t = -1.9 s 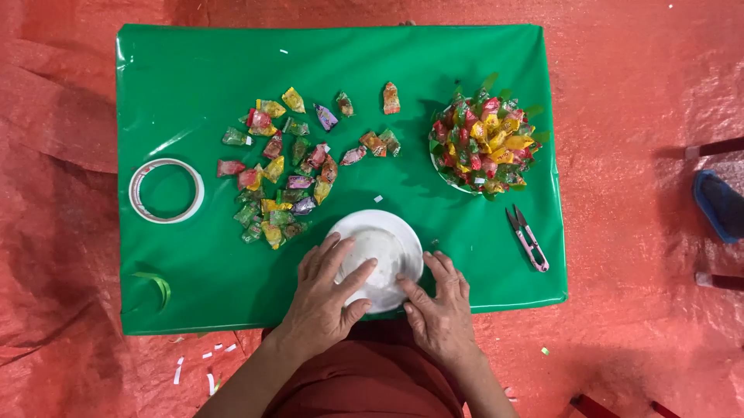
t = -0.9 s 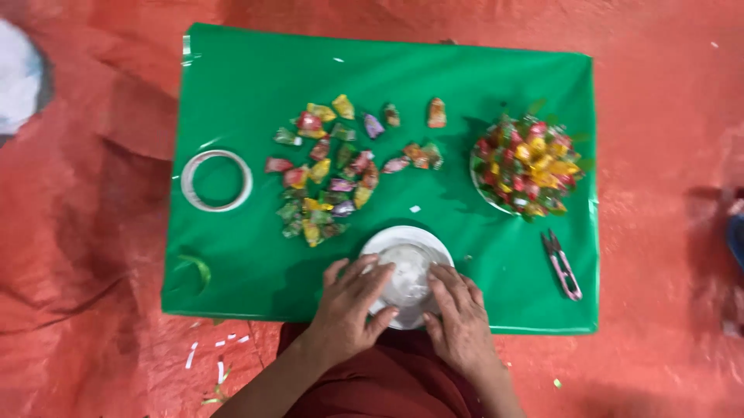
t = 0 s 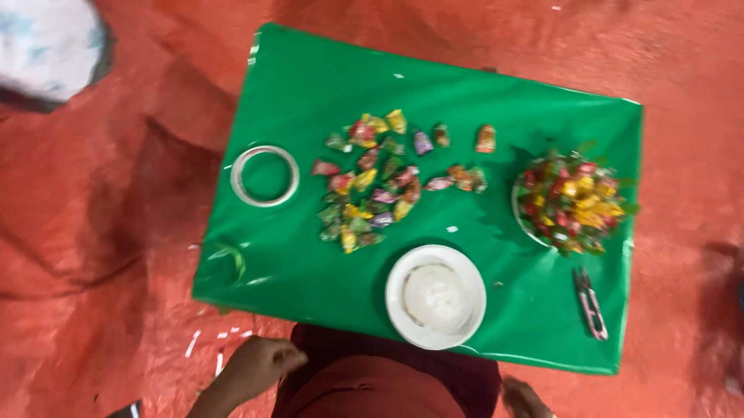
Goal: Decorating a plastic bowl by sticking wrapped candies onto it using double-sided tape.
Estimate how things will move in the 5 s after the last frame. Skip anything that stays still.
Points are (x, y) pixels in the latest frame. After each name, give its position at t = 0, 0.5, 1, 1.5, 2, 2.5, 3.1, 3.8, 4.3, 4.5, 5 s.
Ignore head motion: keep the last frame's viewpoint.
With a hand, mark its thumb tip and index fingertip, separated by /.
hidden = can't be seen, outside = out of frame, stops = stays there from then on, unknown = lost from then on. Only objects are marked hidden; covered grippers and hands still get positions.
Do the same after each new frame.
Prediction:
white plastic bowl with clear dome: (435, 296) (435, 296) (435, 296) (446, 303) (456, 301) (445, 299) stops
roll of white double-sided tape: (265, 175) (265, 175) (265, 175) (265, 175) (265, 175) (265, 175) (276, 178) (395, 329) (404, 338) (426, 339) (402, 343)
right hand: (510, 392)/(506, 381) (445, 369)/(445, 356) (508, 411)/(507, 390) (470, 336)/(487, 304) (467, 337)/(474, 309) (462, 335)/(469, 307) (481, 338)/(486, 311) (433, 360)/(440, 339) (428, 376)/(434, 348) (410, 380)/(424, 374) (423, 397)/(417, 384)

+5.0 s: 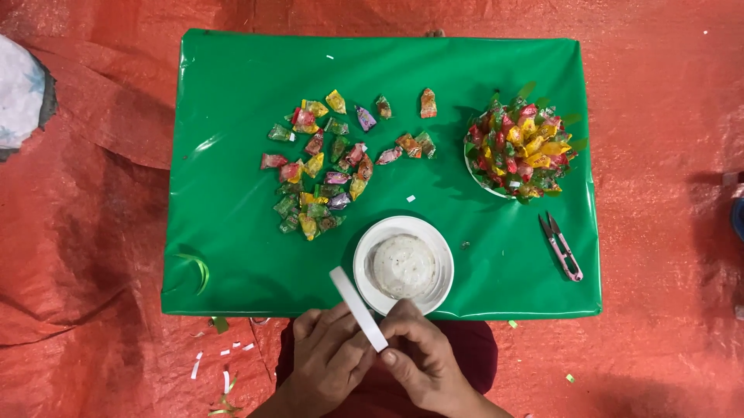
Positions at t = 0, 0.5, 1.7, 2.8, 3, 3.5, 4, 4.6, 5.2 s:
roll of white double-sided tape: (358, 309) (365, 304) (373, 300) (329, 380) (319, 374) (333, 304) (330, 298) (324, 326) (324, 321)
left hand: (376, 337)/(375, 330) (381, 329)/(379, 327) (376, 331)/(375, 322) (350, 384)/(335, 365) (333, 389)/(340, 359) (357, 297)/(354, 295) (348, 289)/(347, 294) (341, 299)/(334, 301) (335, 294)/(333, 295)
right hand: (382, 355)/(375, 344) (389, 348)/(387, 340) (397, 342)/(393, 329) (400, 365)/(399, 365) (437, 345)/(433, 342) (458, 270)/(456, 265) (452, 268)/(450, 262) (432, 286)/(436, 260) (407, 301)/(411, 272)

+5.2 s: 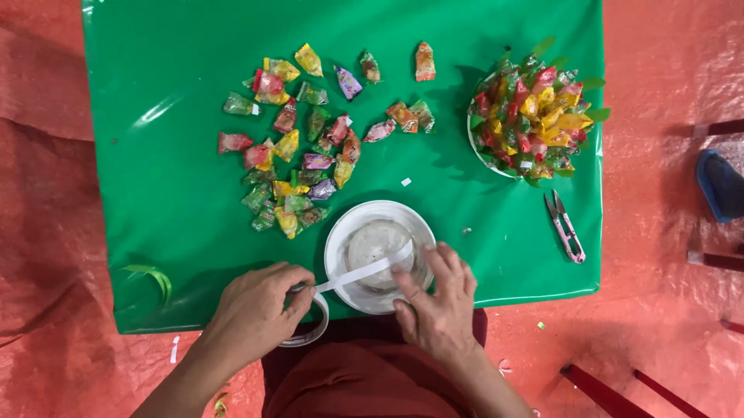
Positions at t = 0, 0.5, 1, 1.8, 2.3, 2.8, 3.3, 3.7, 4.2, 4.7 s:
white plastic bowl with clear dome: (379, 257) (374, 257) (376, 258) (374, 257) (375, 256) (370, 244) (369, 247) (360, 240) stops
roll of white double-sided tape: (298, 316) (291, 319) (279, 311) stops
pink thread snips: (565, 228) (565, 228) (565, 228) (565, 228) (565, 228) (562, 227) (531, 281) (375, 305) (352, 286) (348, 285)
left hand: (309, 292)/(306, 290) (326, 295)/(326, 267) (347, 291)/(372, 261) (335, 298)/(352, 269) (335, 296)/(351, 269) (340, 296)/(353, 274) (337, 293)/(339, 267) (334, 291)/(335, 266) (330, 288)/(330, 259) (331, 289)/(333, 258)
right hand: (392, 294)/(395, 261) (393, 285)/(385, 259) (394, 284)/(388, 258) (395, 283)/(386, 254) (396, 283)/(386, 253) (546, 255)/(557, 229) (534, 290)/(526, 266) (384, 313)/(383, 286) (371, 293)/(366, 268) (365, 295)/(360, 269)

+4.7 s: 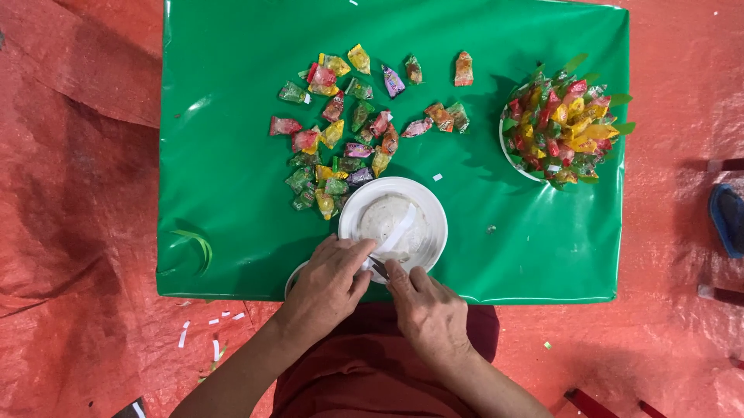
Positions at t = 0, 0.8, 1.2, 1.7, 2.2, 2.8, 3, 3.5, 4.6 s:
white plastic bowl with clear dome: (393, 230) (385, 231) (386, 236) (386, 236) (384, 236) (375, 239) (374, 237) (375, 239) (380, 236)
roll of white double-sided tape: (313, 289) (269, 220) (246, 185) (241, 179) stops
pink thread snips: (381, 269) (385, 281) (528, 251) (520, 250) (525, 255) stops
left hand: (364, 273)/(372, 240) (358, 279)/(364, 245) (213, 188)/(201, 153) (202, 160)/(175, 123) (363, 259)/(388, 220) (372, 269)/(390, 217) (360, 271)/(386, 209) (352, 283)/(382, 198) (352, 263)/(349, 223)
right hand: (395, 282)/(394, 255) (396, 293)/(398, 265) (522, 262)/(536, 242) (506, 269)/(526, 240) (394, 253)/(393, 228) (390, 263)/(394, 230) (396, 261)/(407, 228) (411, 263)/(422, 234) (421, 267)/(421, 253)

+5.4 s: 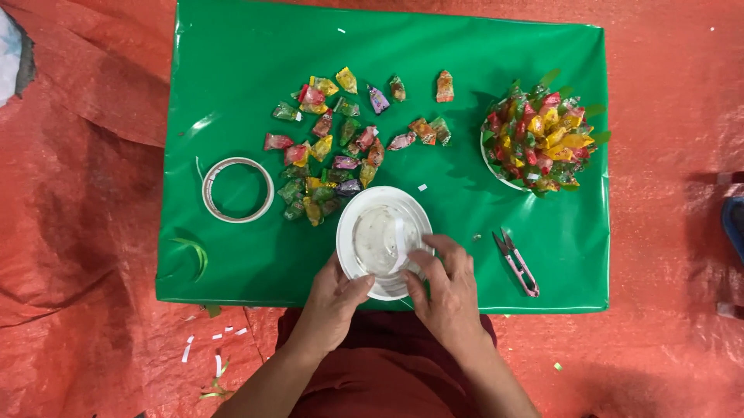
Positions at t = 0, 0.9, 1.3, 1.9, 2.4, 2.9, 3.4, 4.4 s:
white plastic bowl with clear dome: (385, 243) (418, 293) (423, 298) stops
left hand: (369, 285)/(369, 244) (408, 321)/(412, 285) (416, 323)/(415, 288) stops
right hand: (404, 274)/(411, 255) (472, 309)/(471, 305) (451, 305)/(453, 287) (449, 309)/(457, 296) (453, 307)/(458, 290) (453, 309)/(460, 291) (451, 307)/(462, 287) (450, 306)/(455, 293)

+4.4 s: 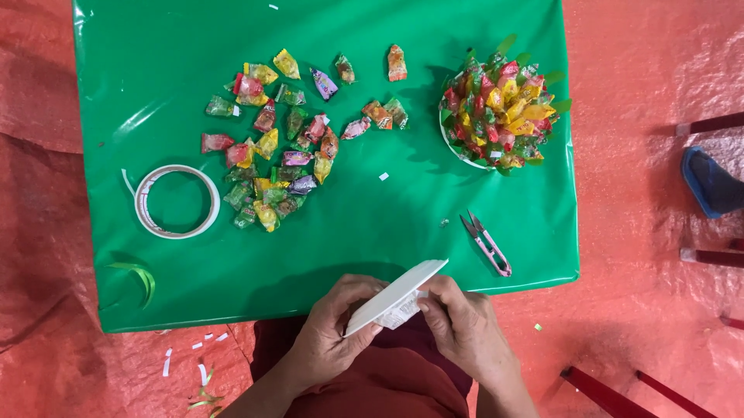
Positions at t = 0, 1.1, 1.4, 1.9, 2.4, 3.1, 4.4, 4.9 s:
white plastic bowl with clear dome: (394, 298) (393, 300) (392, 296) (391, 298) (389, 295) (392, 267) (360, 266) (354, 253)
left hand: (381, 329)/(381, 296) (377, 330)/(378, 293) (373, 328)/(374, 288) (372, 326)/(375, 286) (353, 304)/(358, 253) (404, 319)/(411, 312) (365, 312)/(378, 299) (357, 282)/(371, 268)
right hand: (419, 302)/(422, 290) (430, 300)/(424, 281) (426, 309)/(417, 286) (441, 317)/(432, 290) (474, 301)/(467, 257) (399, 327)/(423, 269) (366, 332)/(395, 282) (363, 309)/(385, 262)

